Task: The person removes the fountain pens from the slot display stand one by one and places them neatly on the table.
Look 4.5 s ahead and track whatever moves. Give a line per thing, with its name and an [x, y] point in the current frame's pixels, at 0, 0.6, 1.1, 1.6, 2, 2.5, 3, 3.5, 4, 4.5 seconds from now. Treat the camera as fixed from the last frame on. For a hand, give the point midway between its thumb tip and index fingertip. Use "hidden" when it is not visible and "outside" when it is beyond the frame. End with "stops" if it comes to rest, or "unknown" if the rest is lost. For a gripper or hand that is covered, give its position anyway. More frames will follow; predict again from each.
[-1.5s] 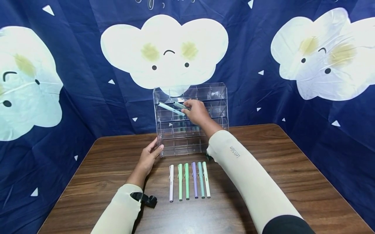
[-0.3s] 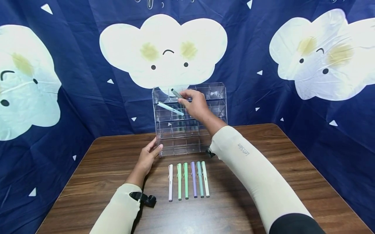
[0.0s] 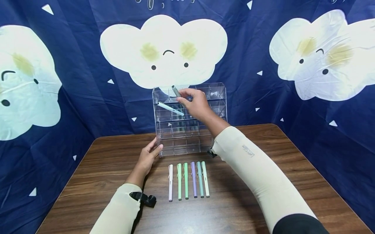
teal fountain pen: [182, 100] [185, 112] [193, 119] [199, 131] [206, 142] [211, 154] [212, 166] [211, 172] [210, 176] [211, 177]
right hand: [171, 96] [176, 108] [185, 117] [189, 119] [196, 131] [201, 142] [202, 155] [202, 162] [200, 166] [200, 167]

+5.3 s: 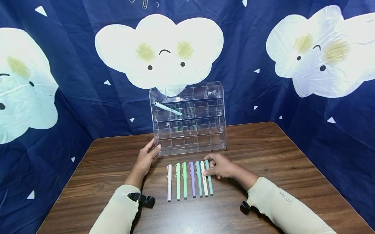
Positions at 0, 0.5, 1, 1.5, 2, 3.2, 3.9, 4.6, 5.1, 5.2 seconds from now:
right hand: [199, 167] [199, 166] [199, 164] [199, 157] [194, 145] [177, 110] [165, 104] [160, 107] stops

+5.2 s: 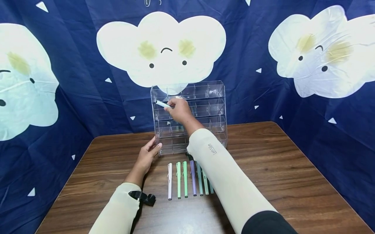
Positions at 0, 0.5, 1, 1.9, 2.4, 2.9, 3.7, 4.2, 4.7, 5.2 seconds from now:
pale blue fountain pen: [169, 107] [168, 105] [170, 95] [181, 98] [188, 116] [196, 129] [206, 150] [214, 161] [215, 169] [216, 173]
right hand: [160, 107] [160, 104] [161, 93] [175, 95] [183, 106] [190, 115] [199, 140] [206, 151] [208, 158] [208, 162]

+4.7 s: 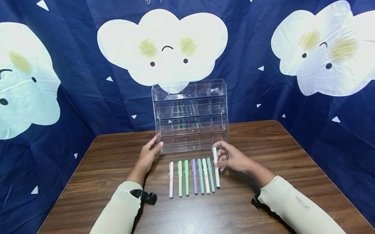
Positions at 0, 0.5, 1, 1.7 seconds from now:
right hand: [209, 157] [209, 161] [209, 164] [209, 165]

